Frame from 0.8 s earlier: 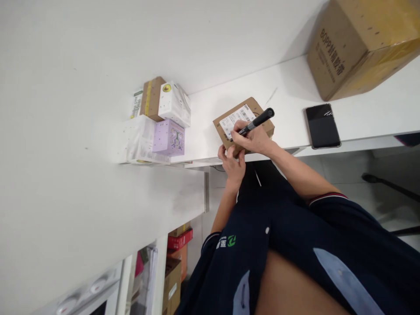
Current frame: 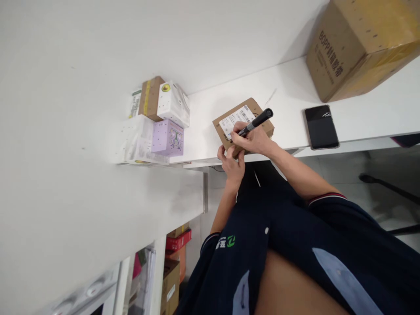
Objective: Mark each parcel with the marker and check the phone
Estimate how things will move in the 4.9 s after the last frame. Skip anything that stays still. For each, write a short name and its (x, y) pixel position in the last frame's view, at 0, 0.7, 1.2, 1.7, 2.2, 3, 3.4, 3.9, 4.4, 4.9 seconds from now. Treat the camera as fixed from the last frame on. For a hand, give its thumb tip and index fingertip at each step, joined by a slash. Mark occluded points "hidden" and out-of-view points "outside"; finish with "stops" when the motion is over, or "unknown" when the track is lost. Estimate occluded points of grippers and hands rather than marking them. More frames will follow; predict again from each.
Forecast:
black marker: (253, 124) (273, 131) (276, 145) stops
black smartphone: (321, 127) (321, 127) (322, 123) (318, 128) (247, 162) (242, 165) (243, 167) (245, 166) stops
left hand: (242, 151)/(232, 147) (242, 151)/(232, 146) (241, 151)/(231, 146) (236, 161)/(227, 156) (234, 169)/(243, 153) (227, 164)/(241, 156) (228, 164)/(242, 157) (229, 164)/(240, 156) (229, 164)/(238, 155) (226, 163)/(236, 155)
right hand: (229, 135)/(239, 138) (275, 125)/(267, 118) (294, 136)/(321, 113) (311, 142)/(332, 124) (250, 184)/(262, 141) (255, 165)/(258, 155) (257, 165)/(260, 155) (258, 166)/(261, 155) (256, 167)/(261, 156) (253, 167)/(257, 155)

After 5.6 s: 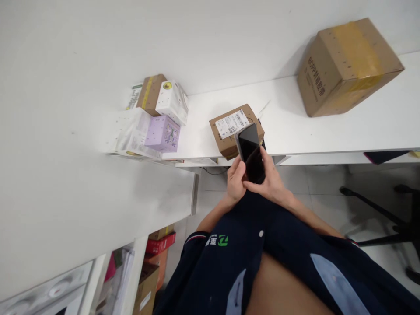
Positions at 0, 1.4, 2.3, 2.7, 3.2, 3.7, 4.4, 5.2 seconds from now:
small brown cardboard parcel with white shipping label: (235, 129) (250, 85) (291, 71) stops
black marker: (264, 144) (258, 128) (258, 128) (258, 129) (258, 127) stops
black smartphone: (251, 154) (294, 134) stops
white Super Meal avocado box: (173, 101) (173, 101) (171, 99) (174, 97) (217, 120) (233, 139) (230, 144) (217, 141)
left hand: (242, 160)/(248, 152) (249, 95)/(245, 84) (194, 95)/(182, 89) (181, 107)/(165, 99) (217, 137)/(211, 123) (230, 153)/(207, 135) (217, 169)/(209, 154) (217, 150)/(195, 139)
right hand: (242, 184)/(258, 146) (258, 141)/(255, 136) (258, 141)/(255, 137) (257, 141)/(254, 137) (258, 141)/(255, 136) (260, 138)/(257, 134) (260, 139)/(260, 131) (260, 139)/(260, 131)

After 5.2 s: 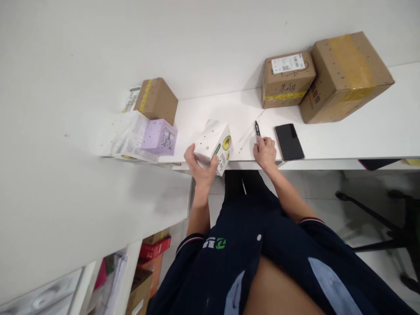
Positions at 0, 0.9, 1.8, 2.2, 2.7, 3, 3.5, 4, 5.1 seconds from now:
black marker: (258, 131) (258, 133) (258, 132) (258, 131) (263, 130) (268, 134) (226, 142) (224, 129) (218, 135)
white Super Meal avocado box: (214, 146) (219, 146) (223, 144) (235, 141) (227, 146) (225, 145) (224, 147) (219, 148) (220, 147)
left hand: (214, 156)/(192, 145) (221, 162)/(208, 151) (234, 141)/(216, 135) (228, 155)/(205, 139) (220, 163)/(198, 144) (220, 162)/(198, 144) (214, 151)/(205, 142) (216, 152)/(215, 148) (217, 153)/(215, 148)
right hand: (257, 145)/(257, 137) (258, 145)/(257, 137) (257, 145)/(257, 137) (259, 145)/(257, 137) (267, 142)/(262, 135) (277, 135)/(271, 129) (251, 126)/(248, 129) (231, 125)/(231, 127) (223, 134)/(224, 141)

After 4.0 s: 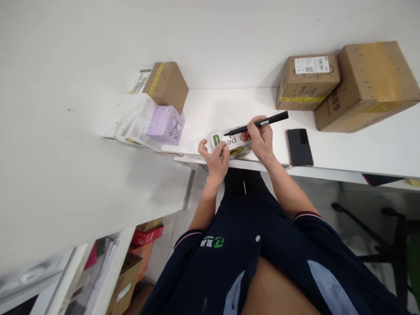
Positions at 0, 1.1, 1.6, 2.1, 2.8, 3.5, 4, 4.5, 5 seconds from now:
black marker: (257, 123) (250, 130) (289, 136) (266, 144) stops
black smartphone: (300, 147) (300, 147) (300, 147) (300, 147) (303, 141) (227, 158) (231, 162) stops
white Super Meal avocado box: (231, 144) (232, 142) (238, 142) (241, 142) (255, 142) stops
left hand: (226, 147)/(224, 143) (227, 148)/(224, 144) (226, 148)/(224, 143) (225, 148)/(224, 142) (223, 161)/(220, 153) (216, 164)/(229, 155) (217, 165)/(229, 161) stops
right hand: (249, 121)/(246, 123) (239, 130)/(237, 137) (283, 133)/(281, 124) (271, 147)/(263, 137) (298, 148)/(313, 139) (230, 175)/(240, 145) (240, 164)/(243, 157) (242, 164)/(247, 156) (240, 164)/(246, 157)

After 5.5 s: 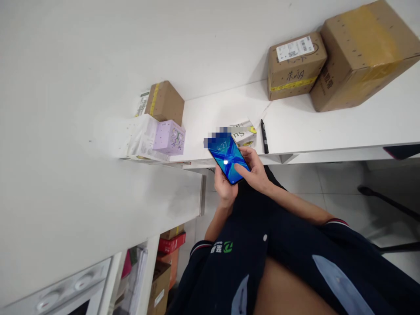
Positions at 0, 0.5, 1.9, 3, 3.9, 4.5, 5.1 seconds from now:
black smartphone: (228, 157) (262, 146) (299, 132) stops
white Super Meal avocado box: (241, 135) (241, 135) (237, 97) (256, 79) stops
small purple box: (169, 137) (169, 137) (169, 137) (170, 138) (207, 135) (226, 139) (236, 143)
left hand: (216, 164)/(224, 157) (241, 166)/(243, 160) (243, 112)/(224, 108) (174, 145)/(161, 142) (206, 149)/(197, 139) (222, 151)/(202, 136) (226, 153)/(211, 138)
right hand: (235, 165)/(239, 150) (252, 174)/(266, 141) (289, 146)/(306, 133) (288, 146)/(306, 133) (289, 147)/(305, 133) (288, 146)/(305, 133) (284, 142)/(301, 129)

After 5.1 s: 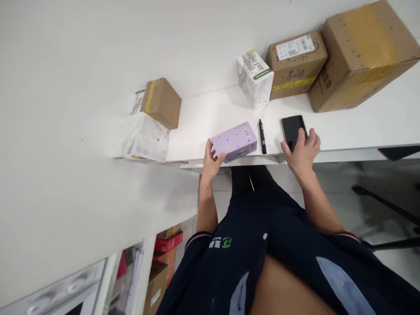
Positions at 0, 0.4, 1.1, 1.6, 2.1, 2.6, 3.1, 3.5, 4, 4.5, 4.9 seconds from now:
black marker: (262, 136) (262, 136) (262, 136) (262, 136) (262, 136) (262, 136) (262, 136) (262, 136) (262, 136) (261, 132) (276, 123)
small purple box: (234, 143) (234, 140) (224, 142) (222, 145) (231, 149) (234, 158) (229, 145) (232, 143) (233, 139) stops
right hand: (282, 143)/(298, 129) (250, 143)/(251, 135) (242, 156)/(241, 151) (237, 145)/(236, 139) (249, 164)/(246, 151) (246, 166)/(247, 157) (247, 161)/(246, 138) (247, 155)/(246, 135) (249, 150)/(248, 136) (258, 141)/(259, 129) (274, 124)/(271, 119)

